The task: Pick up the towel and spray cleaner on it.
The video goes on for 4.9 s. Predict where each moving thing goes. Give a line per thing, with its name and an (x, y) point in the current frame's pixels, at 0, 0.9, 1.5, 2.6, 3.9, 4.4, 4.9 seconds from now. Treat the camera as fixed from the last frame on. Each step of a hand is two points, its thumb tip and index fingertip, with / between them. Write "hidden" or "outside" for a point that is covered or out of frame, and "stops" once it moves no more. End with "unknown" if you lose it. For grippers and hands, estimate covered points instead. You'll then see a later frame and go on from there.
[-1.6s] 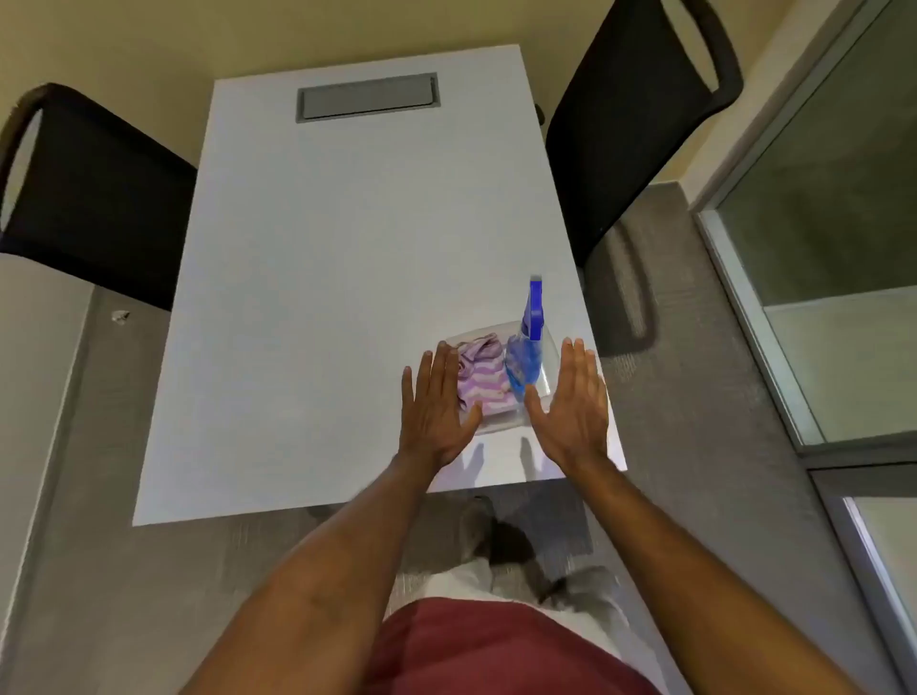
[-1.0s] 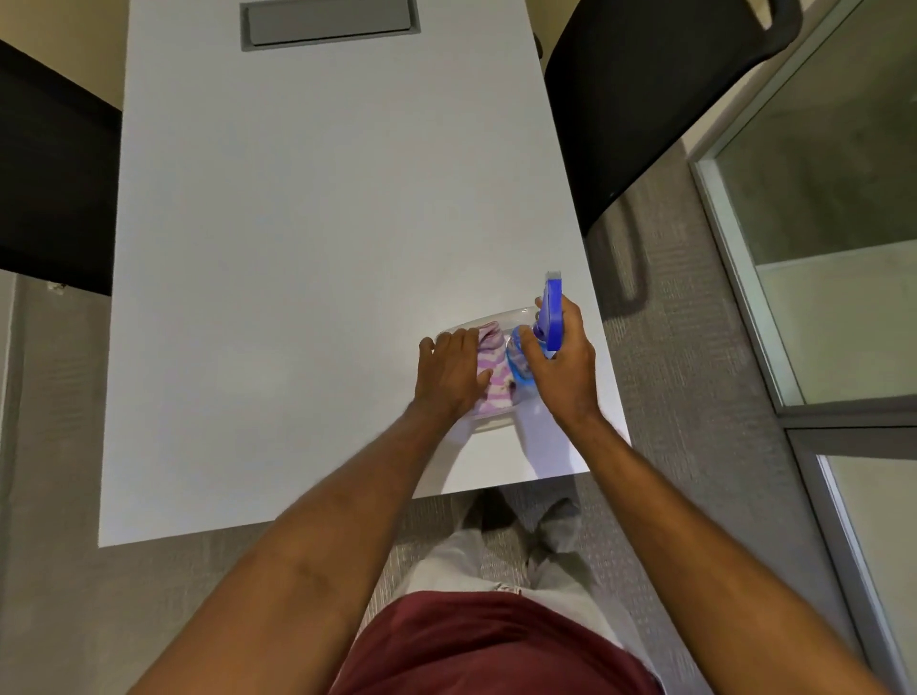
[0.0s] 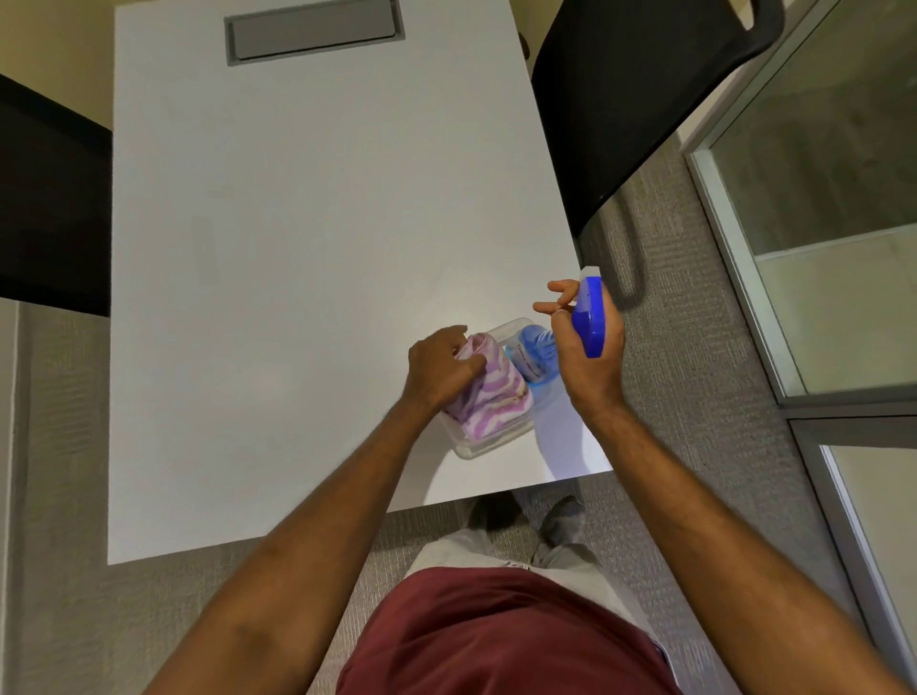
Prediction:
purple and white zigzag towel: (489, 390) (528, 304) (585, 372) (537, 316) (497, 266) (498, 284) (466, 272)
blue spray bottle: (562, 337) (646, 367) (730, 437) (648, 563) (625, 513) (620, 506) (600, 481)
left hand: (486, 356)/(472, 355) (464, 226)/(478, 241) (512, 402)/(544, 322) (487, 246)/(516, 234) (435, 198)/(465, 202) (454, 215)/(479, 219) (406, 200)/(435, 205)
right hand: (558, 312)/(565, 303) (586, 349)/(640, 259) (739, 294)/(732, 342) (592, 408)/(579, 452) (545, 391)/(562, 434) (535, 376)/(558, 429) (505, 385)/(538, 428)

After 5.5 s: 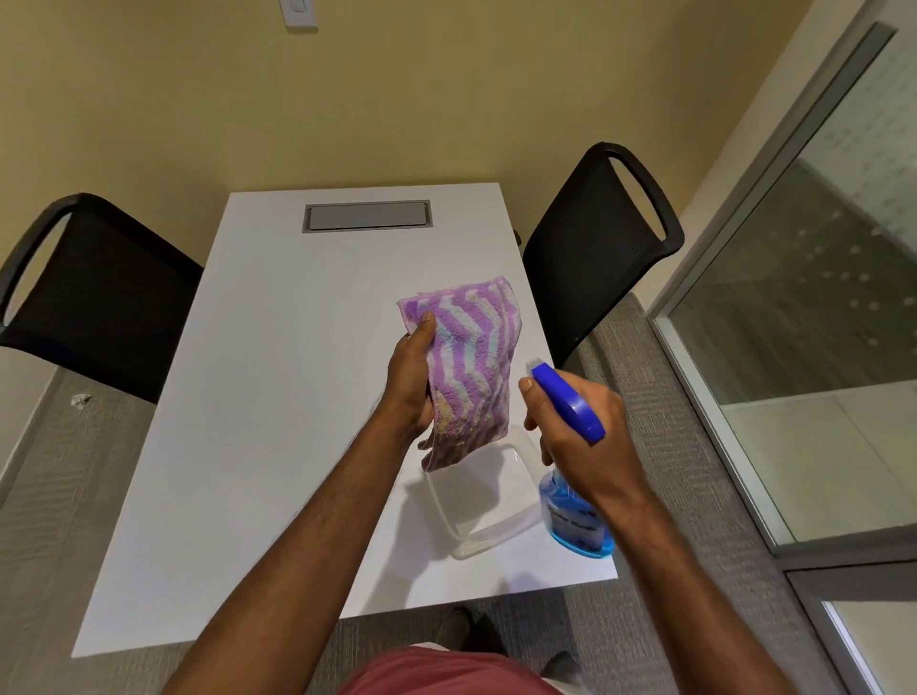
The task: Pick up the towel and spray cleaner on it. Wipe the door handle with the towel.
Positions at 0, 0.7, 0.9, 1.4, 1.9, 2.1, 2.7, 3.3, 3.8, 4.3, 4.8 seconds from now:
purple and white zigzag towel: (467, 367) (450, 375) (448, 381) (445, 395) (445, 396) (452, 392) (526, 325) outside outside outside outside
blue spray bottle: (572, 470) (543, 421) (533, 423) (517, 444) (515, 447) (516, 449) (521, 444) (521, 444) hidden hidden hidden
left hand: (433, 318)/(449, 324) (416, 326)/(432, 333) (413, 337)/(431, 343) (408, 354)/(424, 358) (410, 353)/(425, 357) (416, 349)/(432, 353) (510, 245)/(519, 266) outside outside outside outside
right hand: (526, 386)/(531, 413) (539, 373)/(542, 380) (521, 384)/(533, 384) (510, 414)/(523, 406) (500, 433)/(522, 405) (501, 441)/(529, 402) (625, 326)/(642, 303) outside outside outside outside

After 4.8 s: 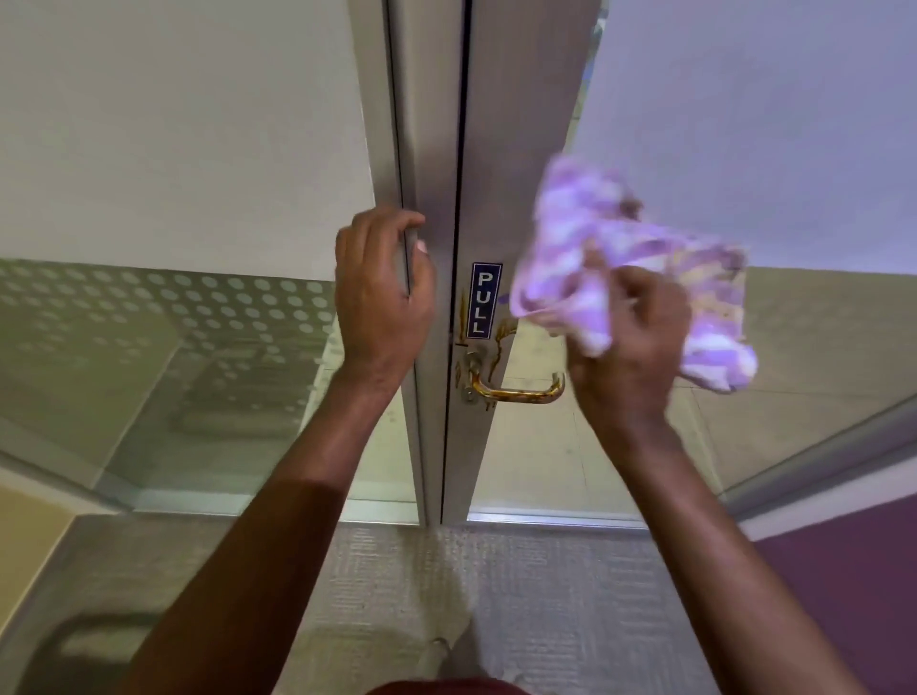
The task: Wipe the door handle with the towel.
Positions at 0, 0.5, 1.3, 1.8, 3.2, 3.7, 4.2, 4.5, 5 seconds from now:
purple and white zigzag towel: (623, 269) (564, 333) (555, 334) (559, 294) (554, 345) (551, 349) (545, 359) (548, 358) (537, 360)
left hand: (414, 246)/(415, 223) (446, 225)/(433, 163) (452, 178)/(429, 114) (451, 176)/(427, 100) (449, 179)/(428, 116) stops
right hand: (592, 308)/(577, 265) (495, 366)/(482, 323) (500, 348)/(466, 310) (516, 288)/(498, 235) (505, 357)/(476, 323) (497, 359)/(469, 326) (485, 375)/(463, 336) (486, 378)/(464, 339) (476, 372)/(463, 346)

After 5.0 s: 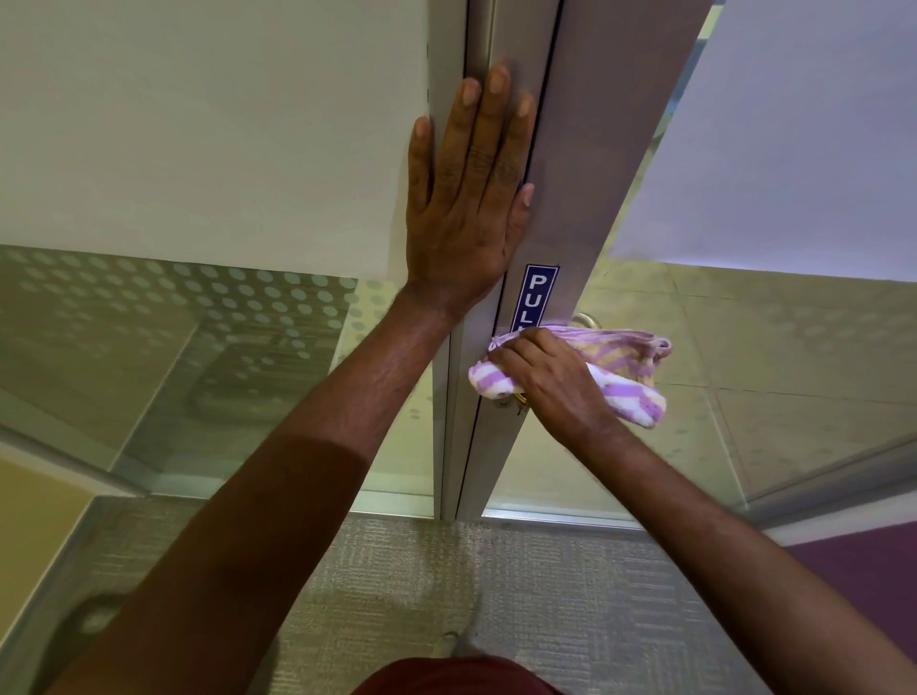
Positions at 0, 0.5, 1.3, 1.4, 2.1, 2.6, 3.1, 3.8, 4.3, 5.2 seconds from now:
purple and white zigzag towel: (585, 368) (593, 369) (595, 379) (602, 377) (589, 376) (575, 368) (568, 366) (591, 398) (600, 400) (602, 402)
right hand: (517, 377)/(504, 350) (525, 380)/(513, 351) (532, 391)/(525, 348) (534, 387)/(536, 353) (546, 364)/(551, 352) (543, 371)/(535, 338) (552, 365)/(542, 363) (501, 408)/(520, 374) (498, 367)/(523, 382) (508, 385)/(532, 389)

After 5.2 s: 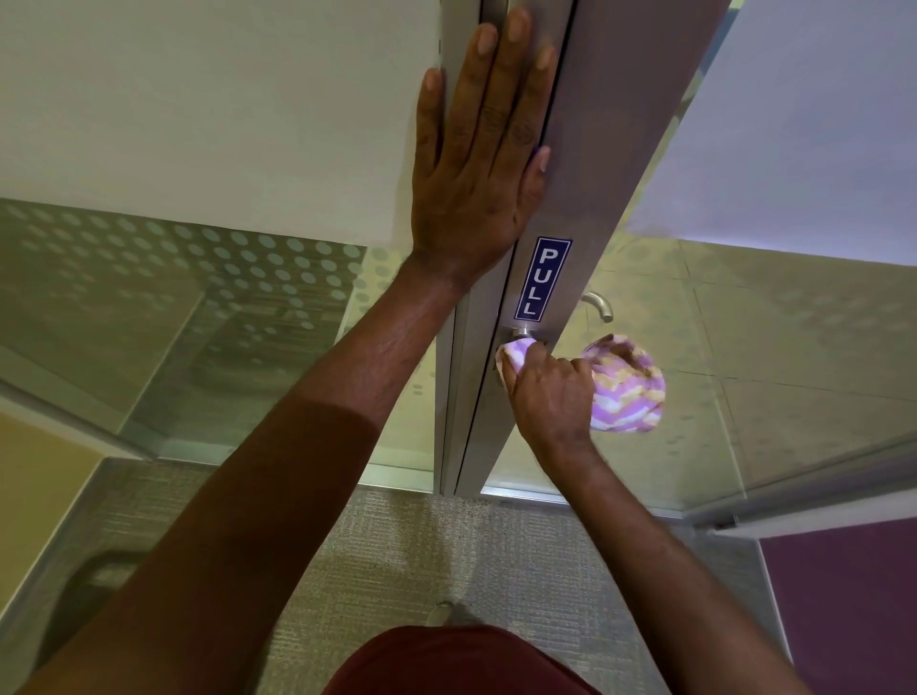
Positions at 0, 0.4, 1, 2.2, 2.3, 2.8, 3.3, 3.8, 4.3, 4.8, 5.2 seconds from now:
purple and white zigzag towel: (609, 384) (614, 384) (623, 380) (637, 379) (640, 378) (644, 380) (581, 379) (562, 381) (561, 410) (626, 427) (530, 382)
left hand: (515, 130)/(497, 58) (512, 130)/(492, 61) (517, 133)/(498, 61) (529, 138)/(516, 59) stops
right hand: (513, 363)/(537, 368) (508, 367)/(539, 378) (518, 376)/(538, 364) (542, 371)/(562, 369) (544, 375)/(568, 380) (557, 366)/(576, 381) (588, 386)/(595, 359) (629, 359)/(600, 356) (638, 371)/(594, 388) (696, 389)/(645, 397) (521, 389)/(542, 361)

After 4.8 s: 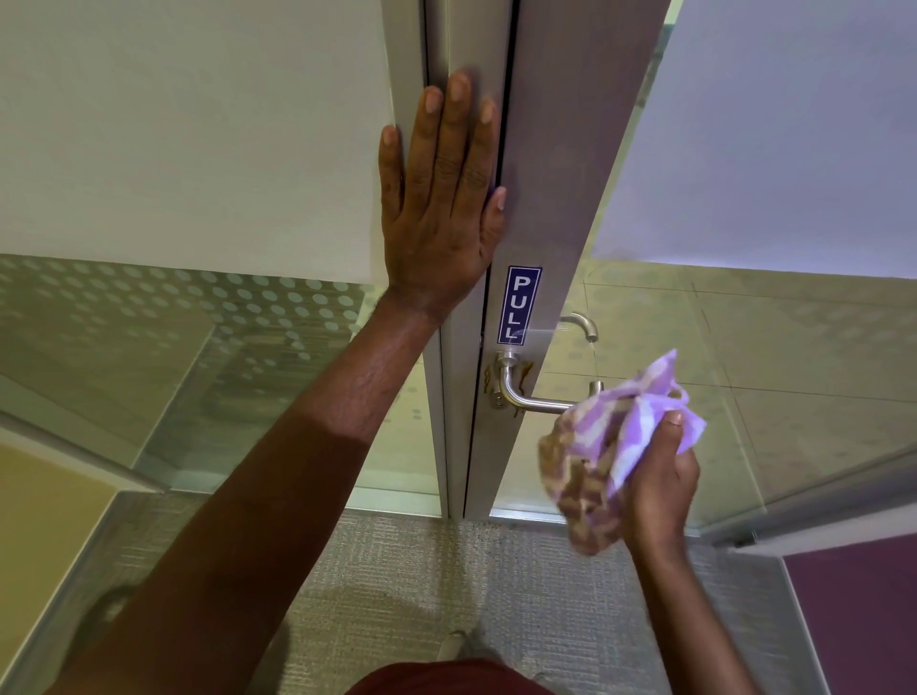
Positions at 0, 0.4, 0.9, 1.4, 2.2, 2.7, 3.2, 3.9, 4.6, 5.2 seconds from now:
purple and white zigzag towel: (609, 447) (516, 405) (504, 478) (526, 528) (547, 426) (556, 374) (568, 421) (568, 436) (547, 440) (545, 412)
left hand: (483, 176)/(461, 112) (485, 177)/(463, 111) (486, 176)/(463, 110) (482, 176)/(459, 111) (485, 174)/(460, 111) (490, 177)/(462, 112) (493, 175)/(465, 109) (495, 186)/(478, 103) (492, 176)/(459, 111) (486, 175)/(450, 107)
right hand: (674, 408)/(627, 416) (507, 413)/(528, 383) (552, 449)/(525, 445) (599, 455)/(537, 451) (528, 425)/(520, 418) (516, 401)/(527, 375) (542, 442)/(523, 418) (543, 460)/(515, 433) (536, 458)/(515, 431) (512, 421)/(506, 427)

